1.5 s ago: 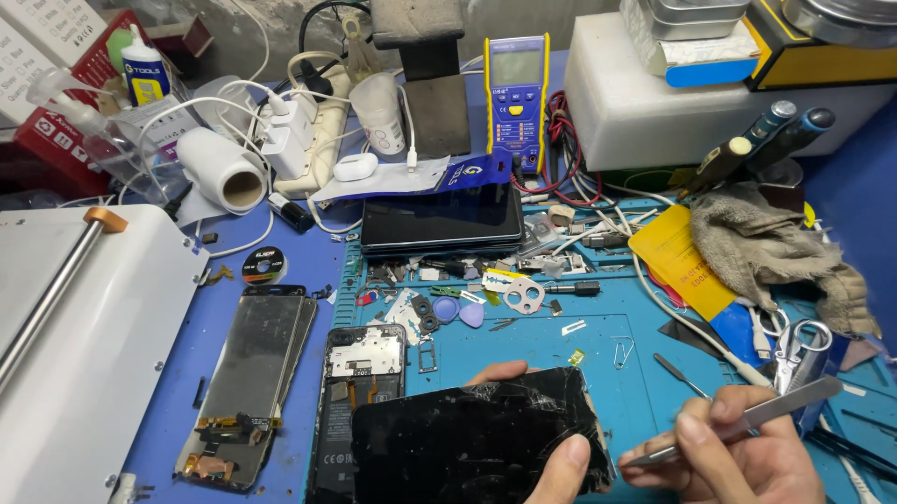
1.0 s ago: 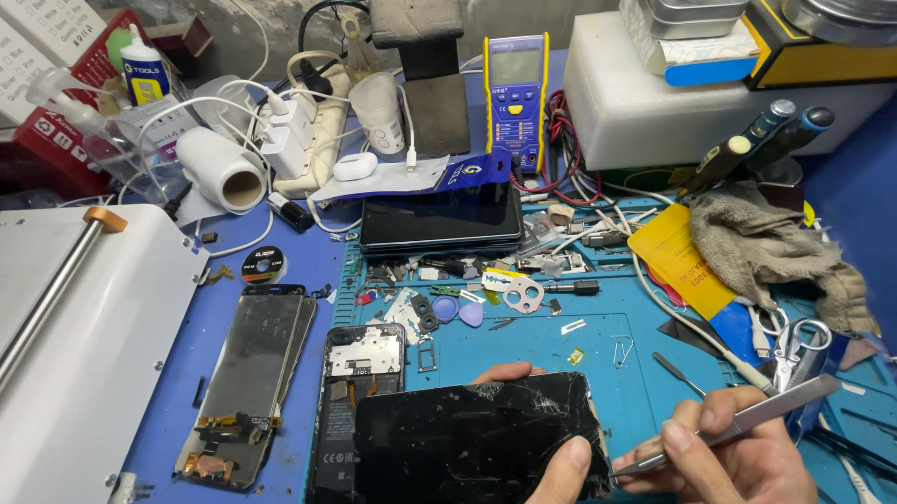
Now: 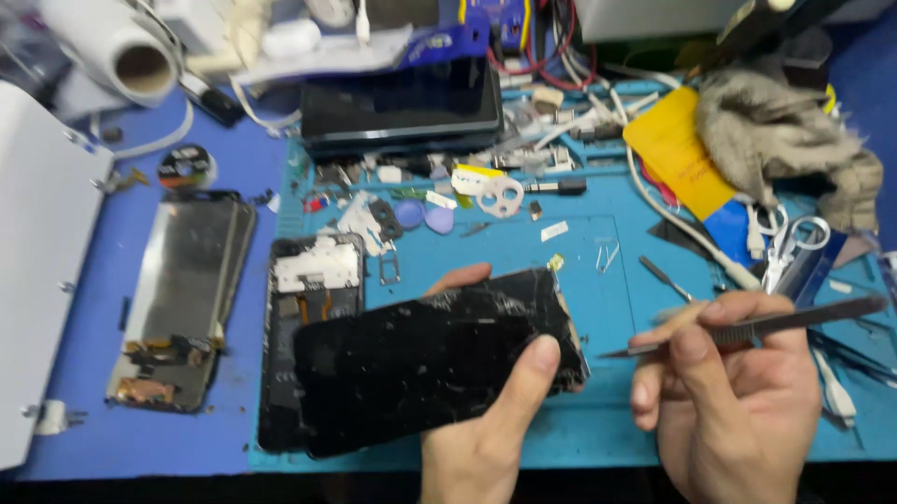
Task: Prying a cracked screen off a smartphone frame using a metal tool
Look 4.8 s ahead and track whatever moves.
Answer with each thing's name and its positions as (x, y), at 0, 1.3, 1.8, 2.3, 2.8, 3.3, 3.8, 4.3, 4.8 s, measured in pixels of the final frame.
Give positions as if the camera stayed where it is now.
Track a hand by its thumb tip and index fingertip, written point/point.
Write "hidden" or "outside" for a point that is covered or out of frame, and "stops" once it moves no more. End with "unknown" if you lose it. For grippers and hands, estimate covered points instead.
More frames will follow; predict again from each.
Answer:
cracked black smartphone screen: (439, 361) (413, 350) (416, 347) (413, 348) (414, 352) (427, 343) (406, 353) stops
metal scalpel: (746, 330) (665, 355) (676, 350) (671, 355) (672, 352) (668, 359) (733, 425) (679, 452) (673, 444)
left hand: (544, 341)/(487, 273) (503, 326)/(455, 268) (505, 327)/(459, 268) (506, 328)/(460, 268) (513, 328)/(461, 270) (514, 328)/(466, 270) (498, 322)/(442, 267) stops
right hand: (689, 332)/(709, 321) (669, 358)/(690, 345) (679, 351)/(701, 348) (674, 358)/(698, 360) (671, 352)/(696, 339) (668, 361)/(695, 359) (765, 432)/(716, 393) (710, 491)/(635, 421) (687, 497)/(643, 415)

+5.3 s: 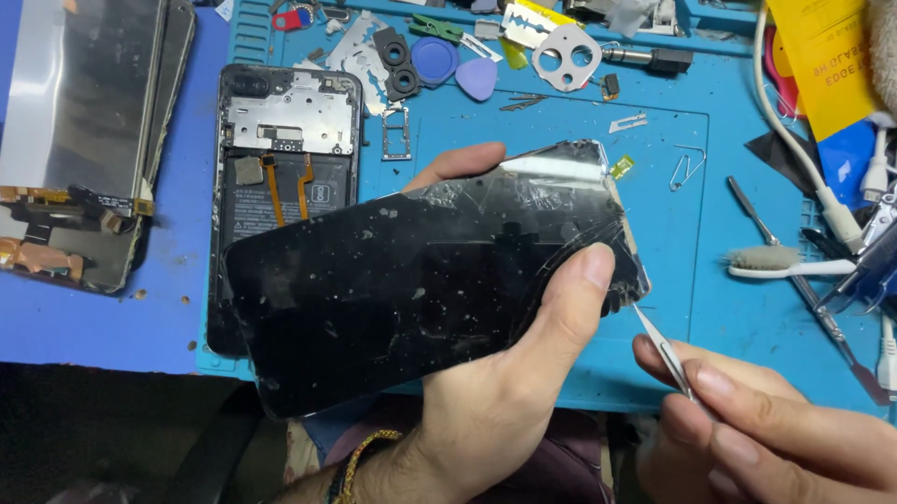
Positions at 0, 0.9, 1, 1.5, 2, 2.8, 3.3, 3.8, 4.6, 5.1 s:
cracked black smartphone screen: (436, 279) (434, 293) (436, 295) (432, 300) (434, 297) (435, 301) (434, 291) (437, 294) (444, 288) (451, 289)
metal scalpel: (702, 407) (691, 395) (690, 395) (699, 407) (695, 398) (677, 394) (714, 399) (756, 398) (712, 400) (703, 401)
left hand: (598, 253)/(504, 157) (592, 261)/(488, 156) (593, 266)/(489, 160) (595, 271)/(484, 165) (594, 266)/(490, 164) (589, 267)/(490, 164) (586, 273)/(494, 164) (595, 283)/(504, 169) (598, 269)/(504, 159) (599, 270)/(503, 159)
right hand: (700, 455)/(664, 365) (646, 395)/(677, 358) (658, 436)/(664, 360) (690, 471)/(696, 399) (673, 413)/(691, 363) (656, 433)/(666, 348) (692, 390)/(709, 380) (750, 420)/(728, 360) (694, 452)/(680, 357) (694, 447)/(674, 358)

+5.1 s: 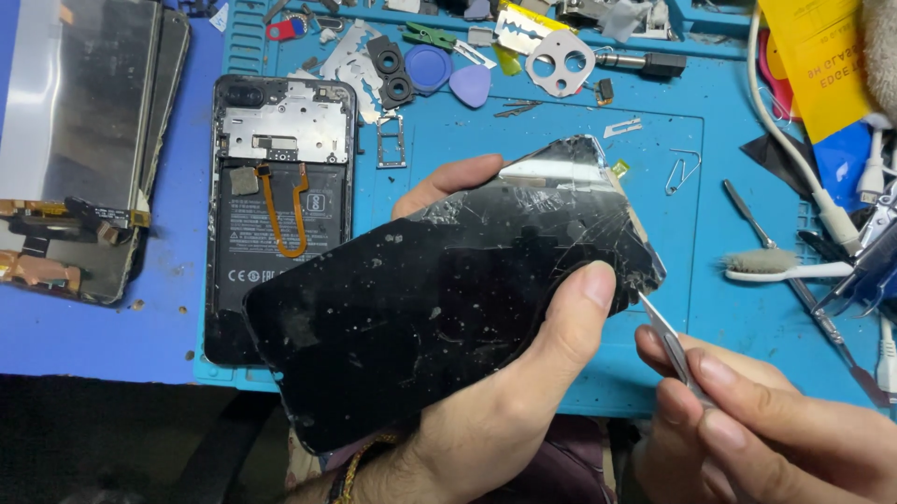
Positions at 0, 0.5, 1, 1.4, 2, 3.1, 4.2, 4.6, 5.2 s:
cracked black smartphone screen: (451, 293) (450, 294) (433, 309) (448, 302) (451, 276) (469, 278) (466, 299) (464, 294) (455, 283)
metal scalpel: (706, 402) (708, 402) (726, 398) (609, 327) (585, 298) (763, 349) outside (828, 386) (785, 370)
left hand: (598, 273)/(502, 162) (603, 278)/(504, 164) (595, 276)/(484, 167) (601, 263)/(501, 182) (607, 262)/(498, 176) (611, 265)/(514, 174) (612, 262)/(509, 156) (607, 276)/(514, 168) (595, 274)/(520, 169)
right hand: (697, 448)/(676, 358) (694, 452)/(693, 355) (683, 392)/(713, 396) (407, 292)/(417, 272) (619, 113)/(628, 94) (725, 355)/(758, 328) outside/(816, 363) outside/(806, 365) (873, 407)/(782, 363)

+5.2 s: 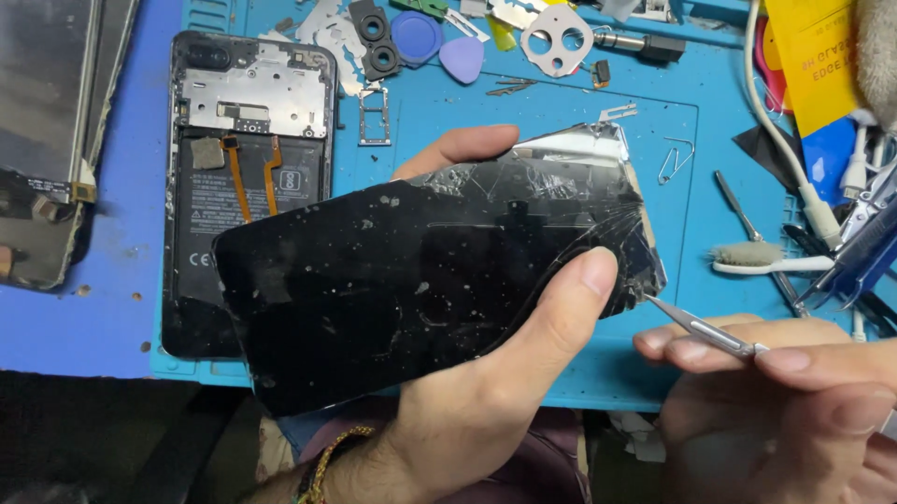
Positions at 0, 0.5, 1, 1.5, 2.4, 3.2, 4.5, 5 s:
cracked black smartphone screen: (437, 269) (437, 271) (453, 259) (460, 259) (452, 284) (445, 272) (448, 268) (447, 261)
metal scalpel: (785, 365) (778, 365) (783, 363) (792, 370) (809, 355) (793, 364) (793, 358) (791, 370)
left hand: (598, 260)/(514, 139) (601, 261)/(521, 140) (613, 259)/(522, 128) (620, 259)/(528, 130) (630, 284)/(524, 146) (619, 258)/(519, 132) (610, 248)/(525, 130) (603, 239)/(512, 125)
right hand: (880, 406)/(780, 358) (869, 401)/(771, 357) (872, 396)/(782, 351) (867, 399)/(786, 352) outside/(805, 344) (859, 387)/(803, 344) (861, 372)/(803, 337) (864, 373)/(788, 350)

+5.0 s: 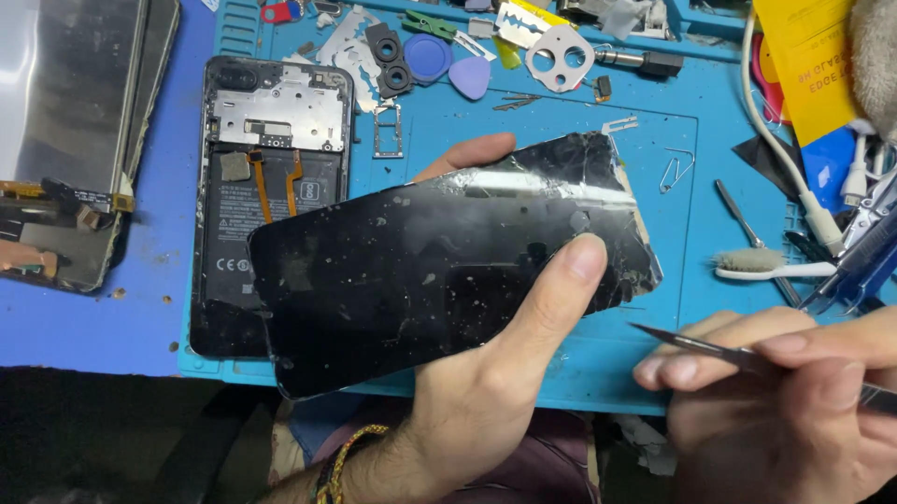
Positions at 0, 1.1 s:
right hand: (845, 371)/(776, 351) (810, 371)/(762, 353)

